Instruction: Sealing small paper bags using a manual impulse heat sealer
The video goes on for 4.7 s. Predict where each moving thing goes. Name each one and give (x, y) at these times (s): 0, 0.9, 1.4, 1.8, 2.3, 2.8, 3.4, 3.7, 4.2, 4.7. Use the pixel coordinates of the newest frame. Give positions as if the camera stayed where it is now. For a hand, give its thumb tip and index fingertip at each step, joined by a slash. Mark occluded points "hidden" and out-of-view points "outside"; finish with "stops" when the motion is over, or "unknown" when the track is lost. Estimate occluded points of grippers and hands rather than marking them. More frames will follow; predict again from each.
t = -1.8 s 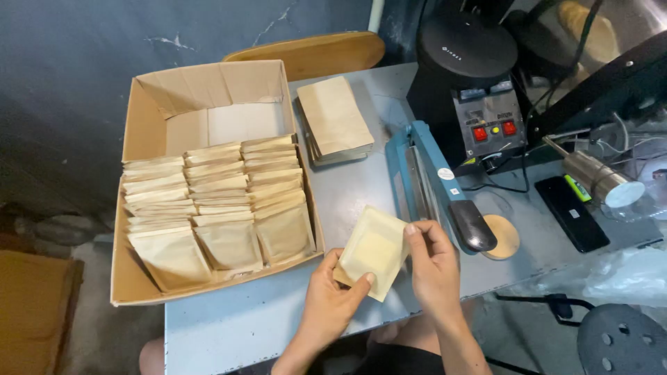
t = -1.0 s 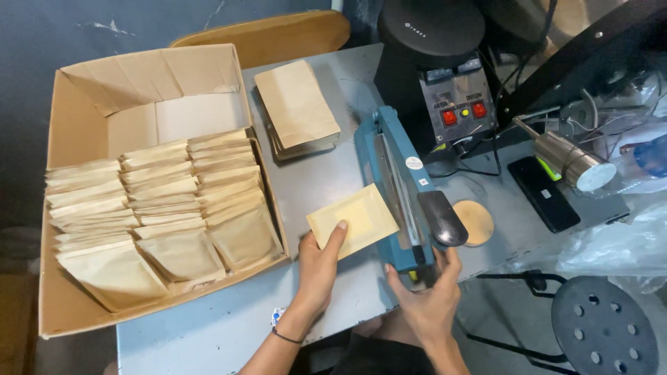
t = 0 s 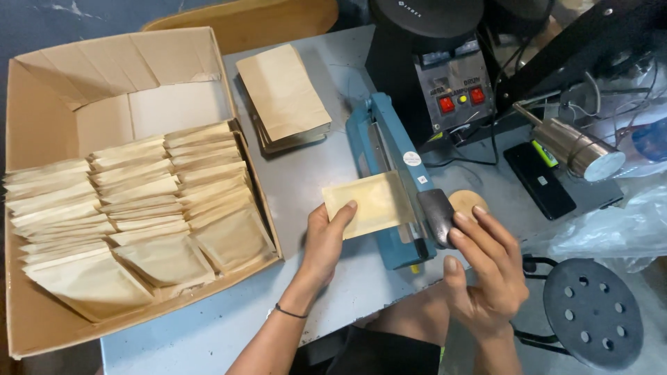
small kraft paper bag: (367, 204) (362, 205) (369, 208) (376, 209) (379, 209) (377, 208) (370, 212) (358, 220) (321, 280) (320, 281)
left hand: (353, 204)/(362, 197) (351, 202)/(360, 195) (352, 204)/(360, 195) (357, 196)/(360, 201) (321, 182)/(354, 191) (314, 184)/(356, 193) (352, 209)/(359, 202) (343, 217)/(349, 205) (326, 274)/(332, 248) (325, 266)/(317, 243)
right hand: (452, 255)/(453, 235) (444, 259)/(439, 250) (450, 258)/(440, 251) (450, 252)/(439, 246) (448, 252)/(438, 247) (448, 252)/(438, 247) (445, 268)/(493, 225) (434, 280)/(419, 294) (352, 260)/(385, 227) (346, 290)/(363, 249)

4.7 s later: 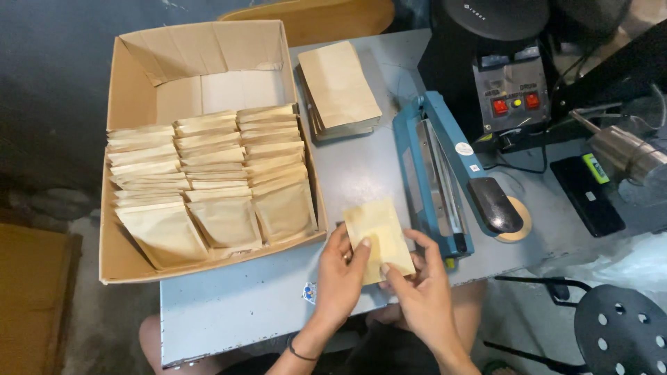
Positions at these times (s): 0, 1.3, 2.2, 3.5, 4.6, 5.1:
small kraft paper bag: (377, 240) (365, 211) (390, 235) stops
small kraft paper bag: (285, 210) (285, 210) (285, 210) (282, 196) (377, 255) (394, 237)
left hand: (368, 242)/(360, 221) (370, 275)/(365, 245) (348, 283)/(343, 268) (239, 189)/(226, 204) (340, 289)/(359, 271) (348, 272)/(367, 257)
right hand: (385, 266)/(404, 232) (384, 262)/(372, 244) (386, 269)/(378, 243) (353, 227)/(351, 194) (421, 248)/(385, 240) (440, 238)/(428, 246)

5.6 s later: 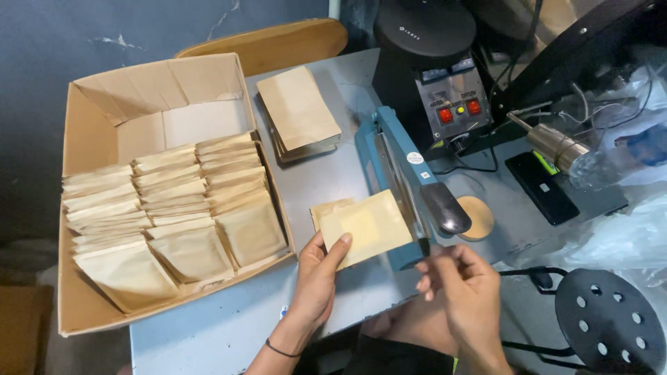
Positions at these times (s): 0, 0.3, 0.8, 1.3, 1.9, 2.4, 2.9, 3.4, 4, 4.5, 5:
small kraft paper bag: (365, 229) (369, 209) (375, 204) stops
blue heat sealer lever with black grip: (420, 170) (420, 170) (421, 167) (414, 181) (414, 182) (414, 183) (413, 183) (413, 183) (419, 172) stops
left hand: (346, 237)/(350, 221) (353, 214)/(357, 207) (360, 208)/(365, 203) (359, 207)/(364, 203) (359, 207)/(362, 205) (360, 207)/(364, 203) (350, 202)/(356, 216) (339, 201)/(357, 199) (358, 207)/(347, 218) (360, 210)/(358, 208) (360, 208)/(339, 220)
right hand: (434, 250)/(437, 268) (498, 231)/(495, 230) (459, 239)/(461, 214) (440, 249)/(443, 237) (442, 253)/(444, 239) (457, 253)/(442, 239) (454, 250)/(441, 242) (452, 252)/(442, 240) (467, 250)/(457, 224) (475, 237)/(460, 217) (471, 238)/(458, 219)

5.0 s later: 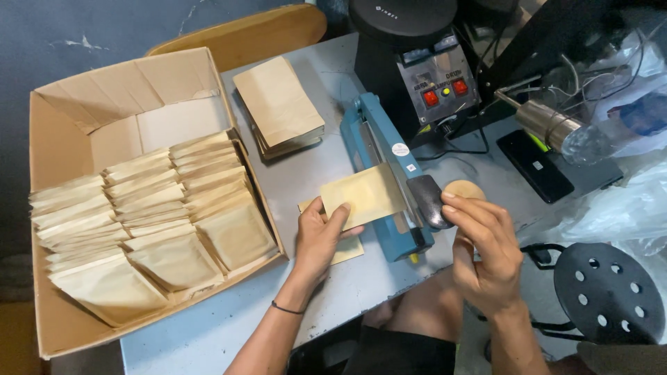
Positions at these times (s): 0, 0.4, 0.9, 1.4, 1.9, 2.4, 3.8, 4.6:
small kraft paper bag: (363, 196) (362, 196) (360, 197) (362, 197) (360, 197) (361, 197) (323, 346) (317, 345)
blue heat sealer lever with black grip: (405, 160) (403, 170) (400, 175) (400, 174) (400, 173) (407, 157) stops
left hand: (347, 204)/(325, 218) (347, 204)/(348, 204) (342, 199)/(345, 196) (321, 190)/(342, 193) (328, 198)/(337, 199) (346, 205)/(341, 197) (311, 337)/(311, 315) (305, 309)/(312, 307)
right hand: (461, 229)/(446, 211) (443, 243)/(438, 229) (412, 260)/(429, 232) (410, 256)/(429, 232) (413, 250)/(431, 231) (410, 229)/(443, 184) (337, 311)/(337, 315) (343, 308)/(348, 320)

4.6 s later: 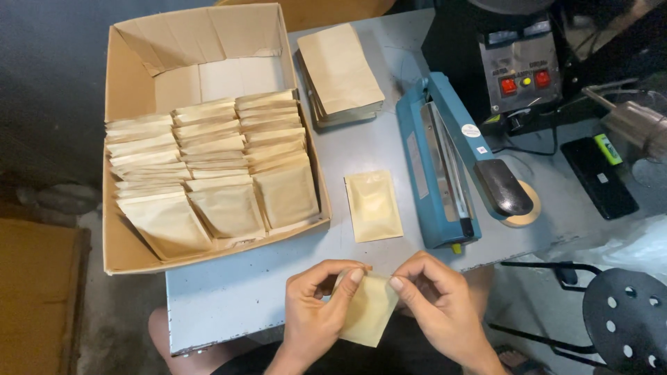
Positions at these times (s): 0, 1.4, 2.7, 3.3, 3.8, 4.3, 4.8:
small kraft paper bag: (367, 308) (372, 205) (368, 197) (354, 195) (362, 189) stops
small kraft paper bag: (288, 196) (288, 196) (288, 196) (288, 196) (284, 188) (297, 196) (321, 233)
left hand: (361, 272)/(366, 272) (371, 278)/(364, 238) (362, 252)/(364, 227) (241, 215)/(236, 202) (254, 218)/(244, 210) (261, 220)/(246, 201) (287, 212)/(288, 215)
right hand: (394, 279)/(397, 291) (391, 211)/(395, 196) (374, 219)/(374, 202) (335, 217)/(329, 214) (279, 199)/(274, 171) (288, 206)/(290, 200) (333, 257)/(332, 237)

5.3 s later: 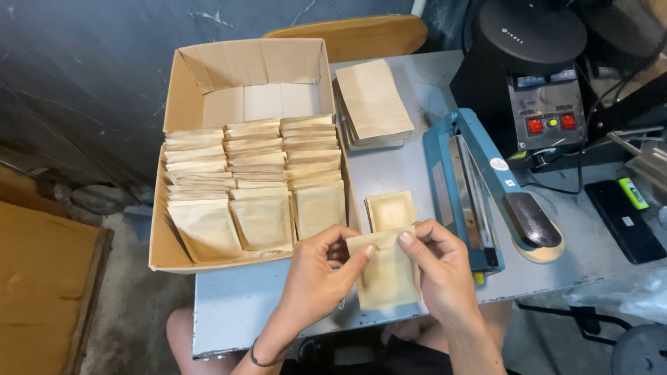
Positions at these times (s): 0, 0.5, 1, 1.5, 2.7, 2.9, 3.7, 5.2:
small kraft paper bag: (386, 268) (406, 259) (418, 234) (434, 209) stops
left hand: (372, 250)/(363, 251) (389, 247)/(395, 247) (411, 241)/(411, 226) (427, 209)/(432, 203) stops
right hand: (405, 237)/(408, 247) (443, 233)/(445, 247) (465, 235)/(464, 253) (518, 254)/(532, 243) (506, 266)/(516, 254) (506, 265)/(514, 256) (519, 270)/(516, 258) (522, 268)/(517, 259)

